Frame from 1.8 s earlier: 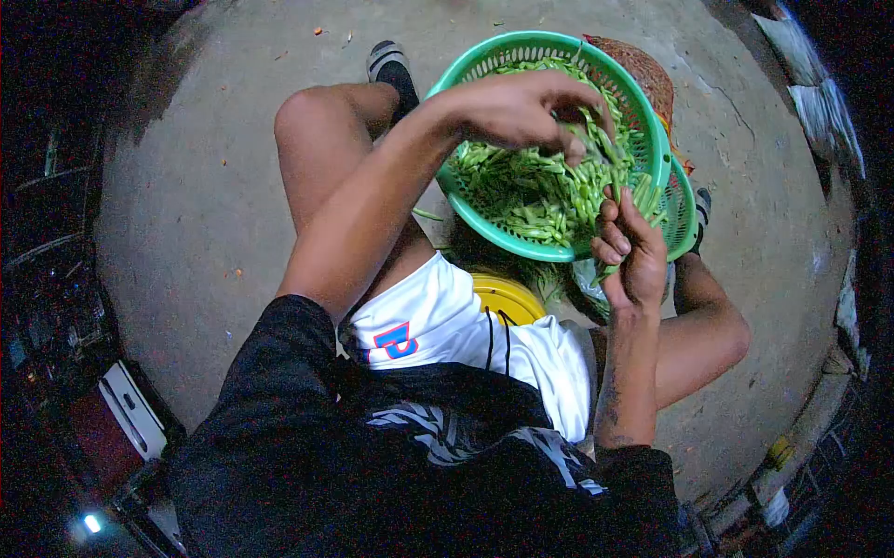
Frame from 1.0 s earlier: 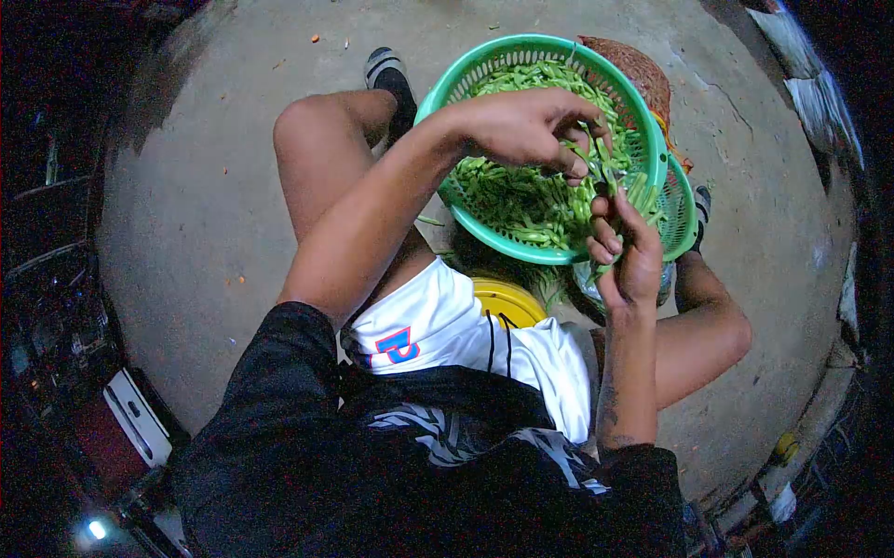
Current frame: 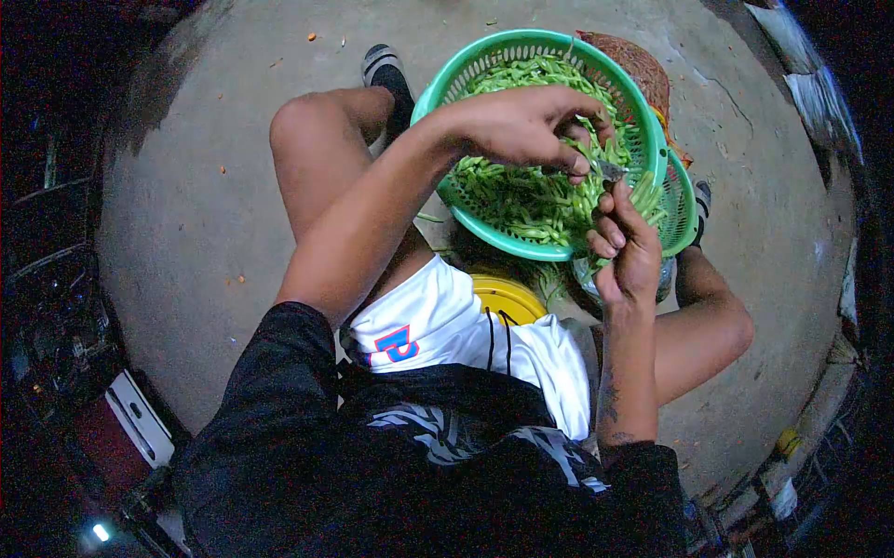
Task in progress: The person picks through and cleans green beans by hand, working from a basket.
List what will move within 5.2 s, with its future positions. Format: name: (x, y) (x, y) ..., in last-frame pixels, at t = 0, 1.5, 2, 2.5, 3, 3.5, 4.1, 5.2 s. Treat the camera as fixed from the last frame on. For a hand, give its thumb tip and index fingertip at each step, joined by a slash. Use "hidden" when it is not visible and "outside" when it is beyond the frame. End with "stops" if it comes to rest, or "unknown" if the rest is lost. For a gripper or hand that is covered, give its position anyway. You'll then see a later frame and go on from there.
small knife with yellow handle: (598, 166) (554, 120) (586, 141) (566, 104) (586, 168) (572, 128) (581, 155) (588, 161)
left hand: (587, 178)/(607, 148) (541, 124)/(551, 91) (576, 155)/(590, 139) (558, 119)/(576, 100) (581, 175)/(599, 158) (572, 145)/(591, 122) (576, 170)/(596, 145) (584, 170)/(600, 150)
right hand: (628, 189)/(616, 185) (627, 180)/(594, 158) (620, 193)/(589, 189) (623, 201)/(602, 198) (621, 194)/(600, 192) (624, 196)/(612, 200) (624, 191)/(608, 193) (620, 194)/(612, 183)

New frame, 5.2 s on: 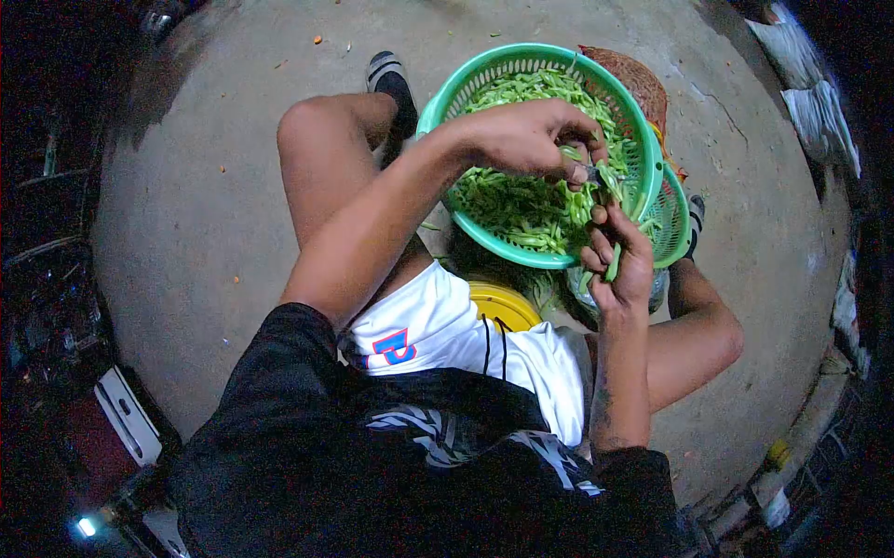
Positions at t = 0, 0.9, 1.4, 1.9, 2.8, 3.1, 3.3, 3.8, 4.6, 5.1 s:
small knife with yellow handle: (588, 173) (587, 171) (578, 143) (583, 158) (585, 174) (581, 144) (584, 167) (584, 163) (595, 185) (597, 173)
left hand: (584, 181)/(599, 163) (580, 185)/(604, 166) (576, 154)/(595, 139) (576, 173)/(598, 156) (578, 182)/(597, 167) (576, 153)/(594, 135) (578, 176)/(599, 158) (576, 171)/(591, 153) (582, 189)/(609, 164) (588, 181)/(609, 162)
right hand: (617, 205)/(610, 195) (620, 204)/(609, 198) (616, 194)/(598, 182) (621, 202)/(590, 196) (620, 203)/(601, 196) (621, 203)/(603, 194) (623, 203)/(606, 197) (618, 202)/(594, 197) (621, 202)/(611, 202) (619, 202)/(610, 203)

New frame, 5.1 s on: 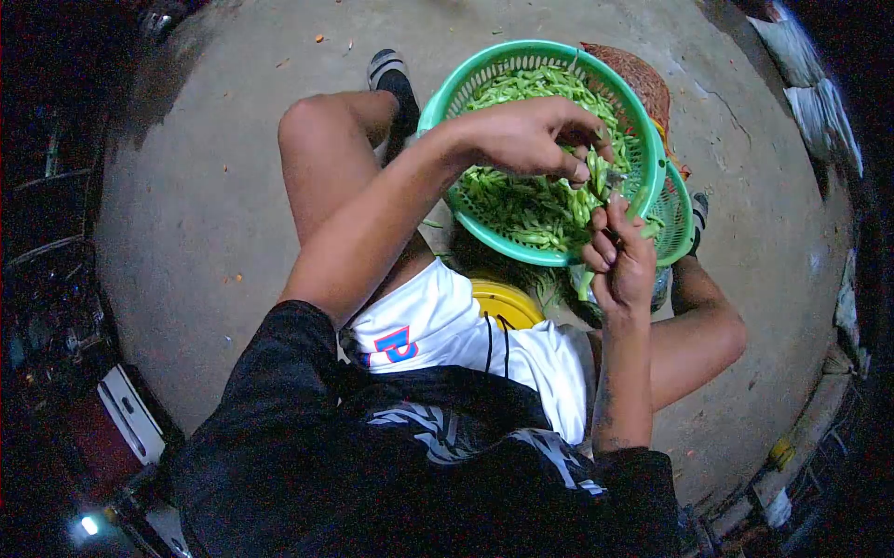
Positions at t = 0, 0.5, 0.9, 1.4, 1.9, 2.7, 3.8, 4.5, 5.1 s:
small knife with yellow handle: (598, 172) (598, 188) (588, 161) (589, 140) (601, 197) (584, 135) (580, 118) (580, 129) (593, 177)
left hand: (589, 180)/(610, 161) (587, 192)/(604, 170) (585, 172)/(606, 156) (580, 154)/(597, 142) (588, 206)/(613, 180) (569, 141)/(586, 117) (574, 130)/(587, 116) (578, 138)/(593, 123) (586, 181)/(604, 164)
right hand: (620, 201)/(611, 202) (616, 203)/(611, 201) (621, 198)/(610, 193) (621, 197)/(612, 194) (619, 205)/(616, 190) (616, 198)/(594, 173) (623, 214)/(613, 207) stops

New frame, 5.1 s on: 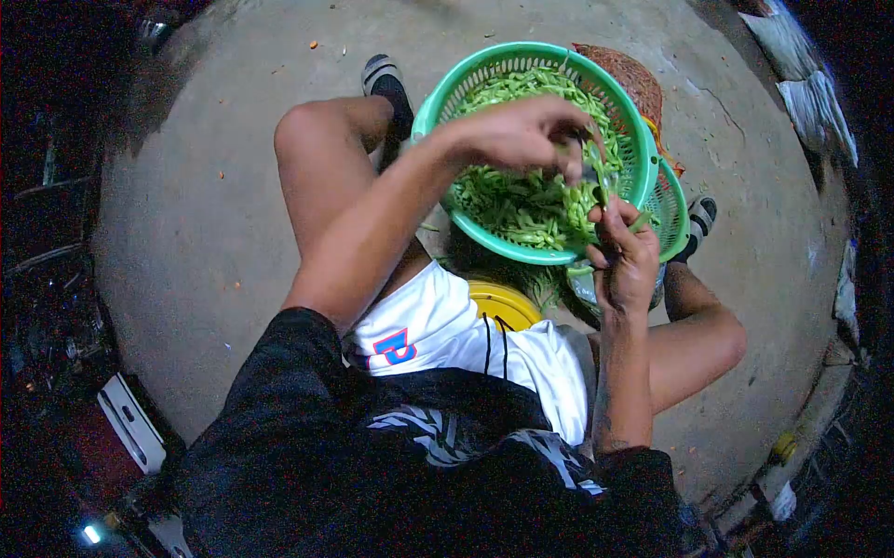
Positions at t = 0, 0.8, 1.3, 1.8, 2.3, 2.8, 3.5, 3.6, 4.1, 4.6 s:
small knife with yellow handle: (585, 173) (588, 174) (596, 183) (588, 171) (589, 186) (573, 141) (585, 172) (581, 158) (578, 171) (578, 168)
small bunch of green beans: (608, 216) (608, 216) (611, 224) (611, 224) (612, 225) (607, 224) (577, 218) (585, 210) (588, 221) (597, 223)
left hand: (579, 177)/(596, 160) (579, 178)/(598, 157) (586, 186)/(610, 165) (579, 181)/(598, 159) (580, 191)/(596, 174) (566, 148)/(588, 135) (563, 170)/(592, 157) (564, 161)/(593, 146) (558, 167)/(588, 158) (571, 170)/(592, 156)
right hand: (615, 206)/(607, 197) (613, 208)/(604, 200) (616, 204)/(608, 199) (607, 204)/(601, 199) (614, 203)/(606, 200) (612, 210)/(607, 194) (597, 191)/(591, 182) (594, 193)/(584, 184) (588, 214)/(586, 205) (596, 212)/(592, 204)

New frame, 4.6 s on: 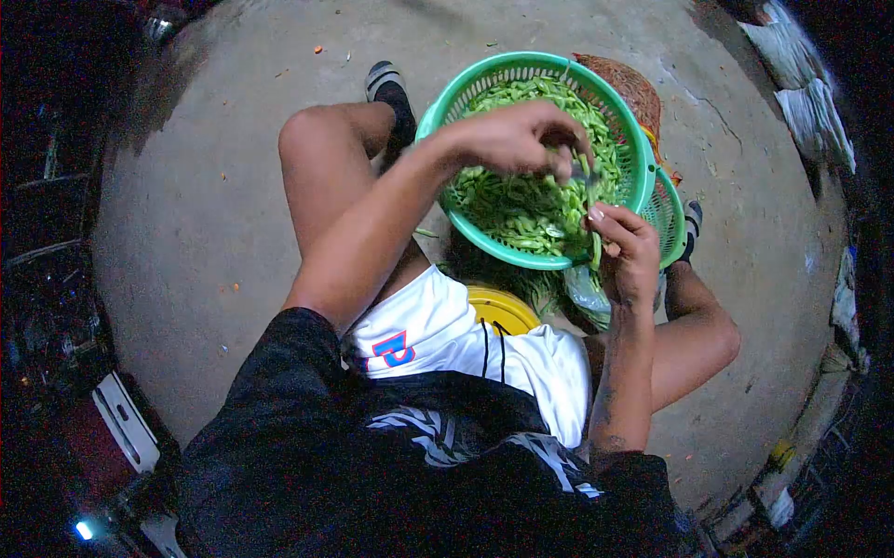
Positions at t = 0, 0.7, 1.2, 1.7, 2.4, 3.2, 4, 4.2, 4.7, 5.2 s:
small knife with yellow handle: (576, 173) (578, 176) (579, 171) (585, 187) (586, 189) (591, 181) (584, 137) (593, 192) (587, 174) (542, 158)
small bunch of green beans: (594, 227) (597, 234) (599, 237) (594, 221) (598, 210) (601, 209) (602, 211) (596, 209) (598, 213) hidden
left hand: (568, 176)/(589, 162) (570, 182)/(591, 160) (570, 178)/(584, 159) (577, 185)/(589, 157) (577, 188)/(590, 166) (583, 184)/(600, 165) (577, 153)/(589, 132) (580, 194)/(600, 174) (578, 182)/(597, 162) (535, 154)/(552, 119)
right hand: (593, 217)/(589, 209) (599, 215)/(593, 206) (603, 214)/(596, 204) (608, 211)/(595, 204) (615, 203)/(599, 197) (614, 212)/(598, 203) (615, 211)/(601, 206) (613, 212)/(600, 206) (611, 215)/(599, 208) (603, 212)/(604, 196)

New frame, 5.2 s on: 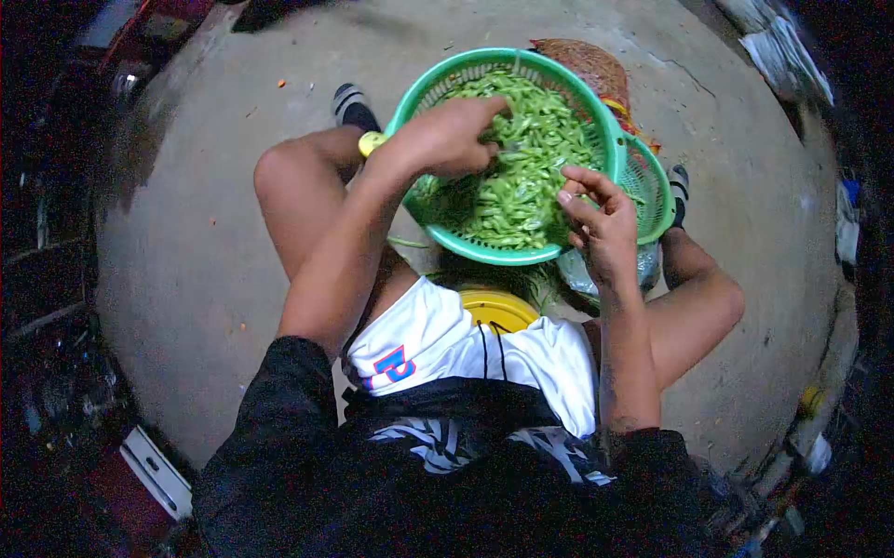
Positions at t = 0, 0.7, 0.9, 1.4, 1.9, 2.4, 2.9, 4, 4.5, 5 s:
small knife with yellow handle: (501, 152) (539, 109) (551, 123) (544, 149) (540, 147) (539, 145) (537, 138) (558, 93) (502, 72) (530, 88)
handful of whole green beans: hidden (602, 201) (602, 201) (604, 216) (644, 174) (650, 187) (665, 178) (642, 138) (538, 124) (566, 173)
left hand: (494, 150)/(504, 112) (556, 126)/(546, 131) (558, 127)/(548, 113) (548, 159)/(538, 142) (529, 162)/(546, 135) (531, 160)/(543, 134) (548, 143)/(526, 131) (604, 107)/(595, 106) (533, 92)/(532, 84) (568, 114)/(558, 97)
right hand: (569, 194)/(568, 178) (621, 152)/(624, 154) (587, 165)/(605, 150) (574, 183)/(584, 186) (625, 162)/(629, 166) (656, 178)/(650, 171) (665, 167)/(659, 162) (624, 119)/(626, 121) (551, 102)/(531, 99) (554, 137)/(537, 138)

